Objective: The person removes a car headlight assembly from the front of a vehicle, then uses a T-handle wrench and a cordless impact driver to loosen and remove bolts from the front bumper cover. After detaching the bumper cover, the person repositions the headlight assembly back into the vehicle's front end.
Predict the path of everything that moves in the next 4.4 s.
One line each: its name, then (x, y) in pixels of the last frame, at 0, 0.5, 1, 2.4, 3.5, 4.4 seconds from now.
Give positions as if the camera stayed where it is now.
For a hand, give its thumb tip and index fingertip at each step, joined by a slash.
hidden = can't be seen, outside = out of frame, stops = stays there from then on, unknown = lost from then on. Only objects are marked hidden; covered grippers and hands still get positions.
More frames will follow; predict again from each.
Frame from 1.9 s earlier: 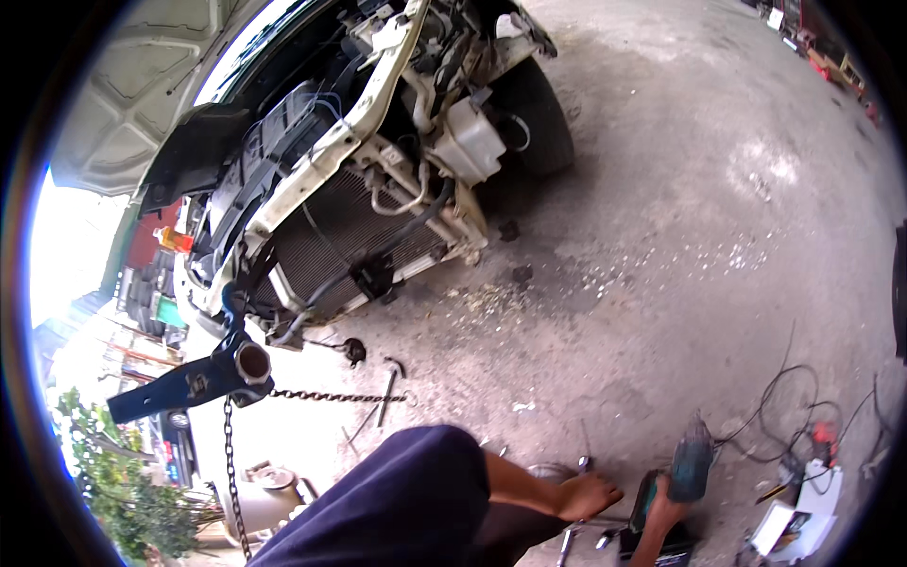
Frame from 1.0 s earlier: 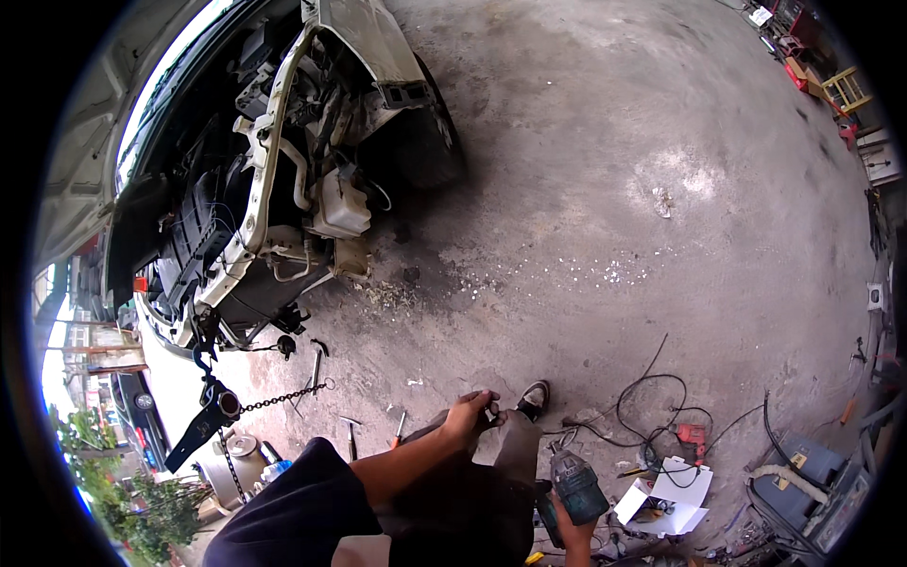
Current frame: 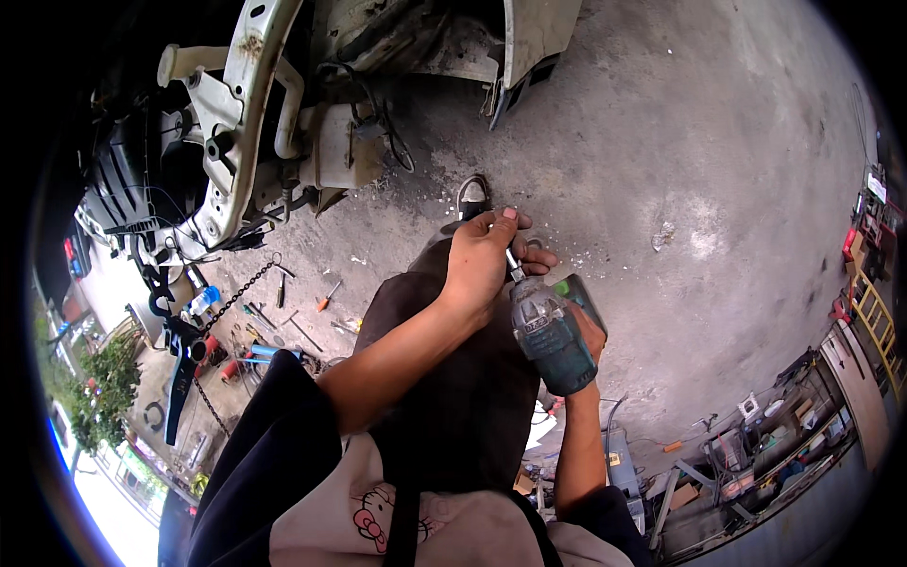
teal cordless impact driver: (553, 336) (627, 273) (655, 235) (605, 152) (612, 137) (615, 135)
chrome socket: (512, 259) (587, 192) (605, 177) (555, 105) (552, 95) (551, 95)
left hand: (511, 207)/(526, 221) (575, 149)/(589, 138) (609, 131)/(618, 129) (517, 124)/(494, 126) (518, 114)/(485, 98) (516, 117)/(484, 100)
right hand: (541, 325)/(553, 304) (584, 281)/(587, 272) (637, 260)/(641, 237) (589, 151)/(583, 161) (592, 138)/(589, 151) (591, 140)/(592, 151)

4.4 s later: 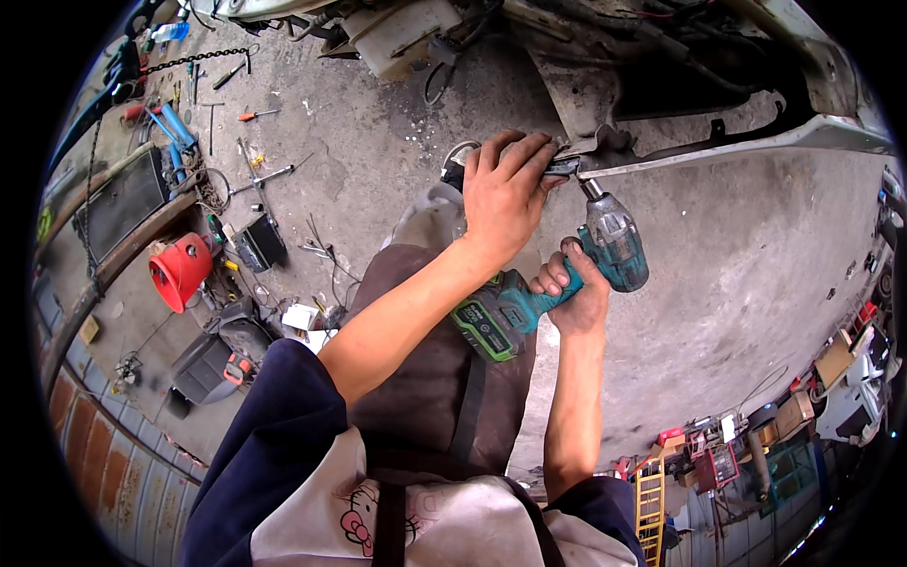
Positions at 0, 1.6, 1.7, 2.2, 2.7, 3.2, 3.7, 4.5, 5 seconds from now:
left hand: (553, 178)/(551, 144) (553, 178)/(549, 145) (553, 178)/(549, 144) (561, 179)/(558, 148) (562, 177)/(558, 143) (559, 175)/(556, 143) (559, 176)/(556, 145) (562, 179)/(558, 143) (566, 138)/(567, 132)

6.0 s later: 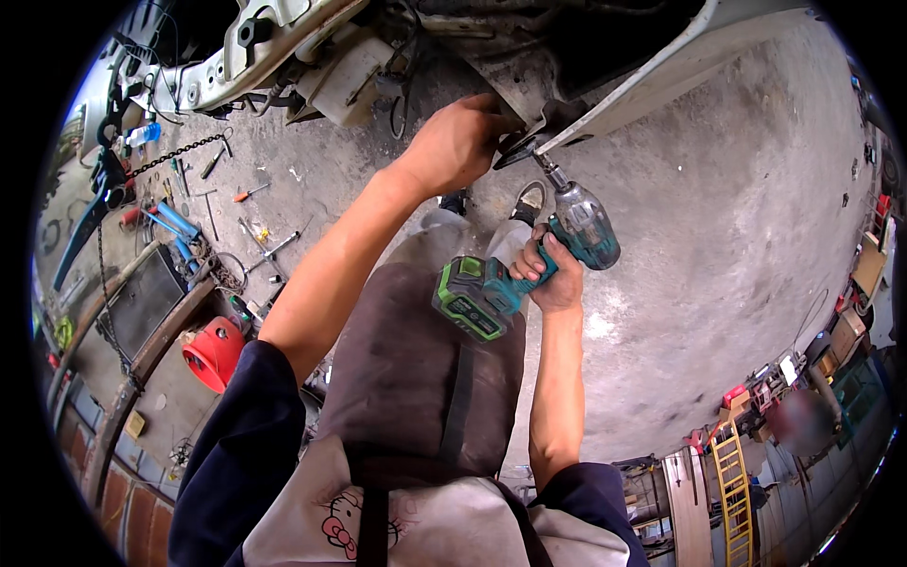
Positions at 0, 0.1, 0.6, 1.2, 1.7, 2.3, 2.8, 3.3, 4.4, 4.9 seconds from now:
teal cordless impact driver: (564, 242) (565, 242) (597, 248) (617, 294) (636, 305) (629, 237) (609, 205) (606, 204) stops
chrome socket: (553, 173) (553, 173) (523, 162) (529, 201) (586, 228) (543, 133) stops
left hand: (494, 138)/(523, 123) (494, 141)/(520, 125) (482, 138)/(510, 129) (508, 145)/(519, 156) (531, 173)/(533, 193) (594, 192)/(592, 199) (584, 186)/(581, 189) (533, 199)/(520, 193) (351, 291)/(356, 288) (367, 299)/(368, 294)
right hand: (552, 235)/(538, 235) (552, 235)/(538, 235) (547, 239)/(532, 239) (555, 279)/(540, 275) (576, 279)/(573, 272) (591, 238)/(605, 225) (586, 226)/(589, 218) (594, 230)/(596, 227) (512, 278)/(514, 268) (495, 203)/(496, 203)

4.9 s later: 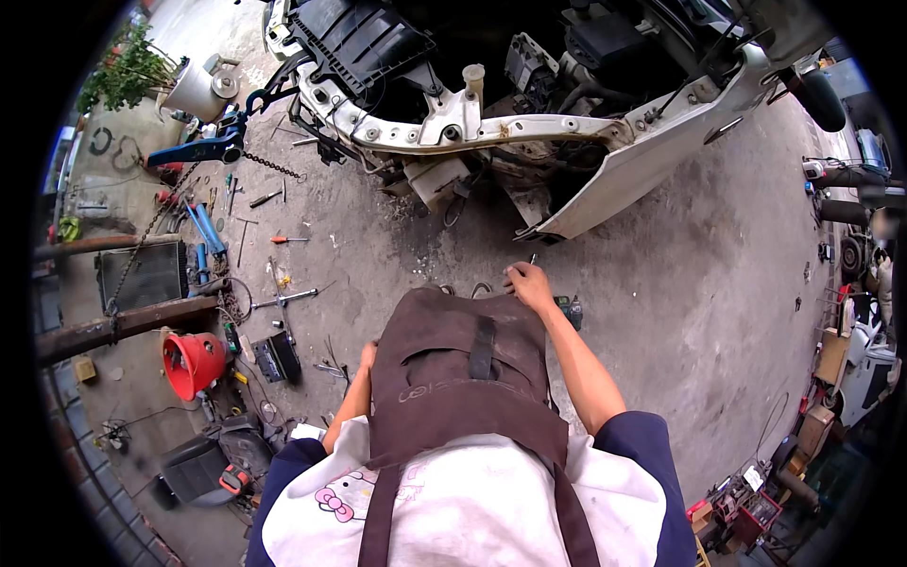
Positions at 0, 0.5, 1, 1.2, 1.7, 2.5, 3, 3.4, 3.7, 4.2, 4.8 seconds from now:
white front fender panel: (652, 159) (652, 159) (652, 159) (646, 165) (643, 179) (642, 165) (639, 163) (631, 179) (634, 169) (608, 152) (601, 150)
left hand: (387, 341)/(384, 341) (459, 257)/(465, 265) (532, 238)/(529, 254) (530, 238)/(524, 252) (523, 243)/(532, 245) (514, 238)/(527, 239) (500, 220)/(511, 235) (488, 217)/(508, 214) (488, 217)/(509, 213) (477, 210)/(490, 201) (471, 206)/(479, 199)
right hand: (510, 268)/(508, 272) (557, 244)/(547, 254) (536, 243)/(533, 260) (531, 238)/(528, 253) (523, 238)/(528, 249) (517, 231)/(520, 244) (570, 176)/(575, 174) (606, 129)/(606, 125) (603, 123)/(606, 118) (589, 128)/(593, 118) (595, 128)/(601, 127)

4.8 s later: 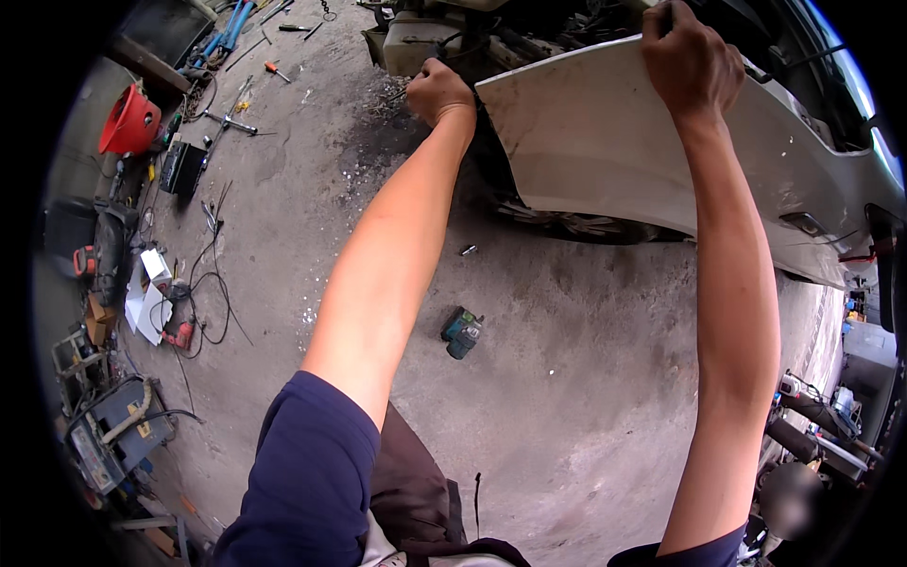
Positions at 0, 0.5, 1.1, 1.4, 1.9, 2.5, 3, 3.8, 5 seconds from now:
white front fender panel: (638, 135) (645, 138) (639, 135) (644, 133) (676, 132) (689, 145) (665, 134) (653, 131) (633, 137)
right hand: (659, 4)/(669, 21) (658, 3)/(666, 22) (645, 4)/(657, 19) outside/(654, 15) (449, 67)/(469, 77) (472, 68)/(485, 74) (441, 66)/(464, 67) (424, 70)/(441, 71) (419, 81)/(432, 83)

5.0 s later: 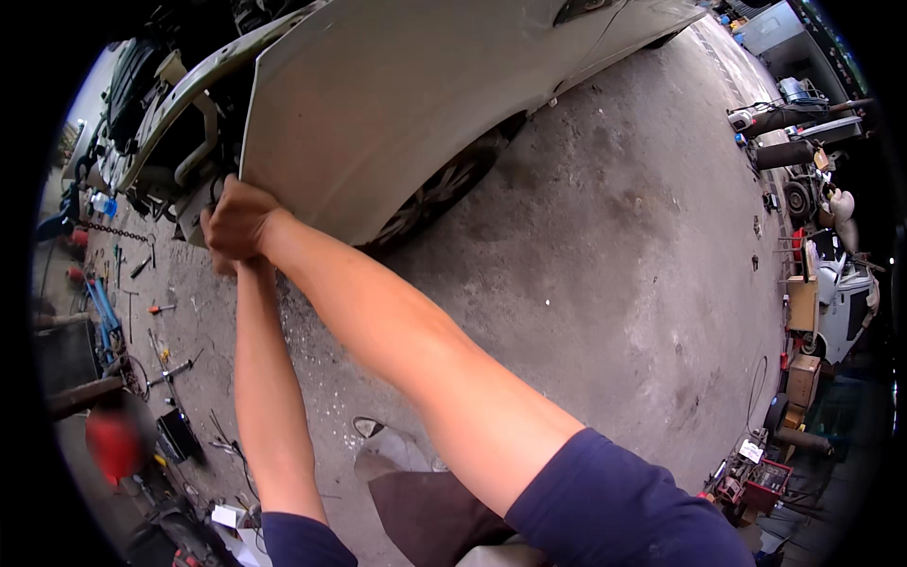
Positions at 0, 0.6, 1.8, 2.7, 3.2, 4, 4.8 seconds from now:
white front fender panel: (383, 106) (400, 76) (421, 59) (421, 59) hidden hidden hidden
left hand: (212, 223)/(232, 217) (218, 223)/(239, 213) (270, 502)/(276, 501) unknown
right hand: (221, 244)/(230, 234) (222, 210)/(238, 202) (372, 356)/(386, 343) (149, 86)/(150, 104) outside outside unknown

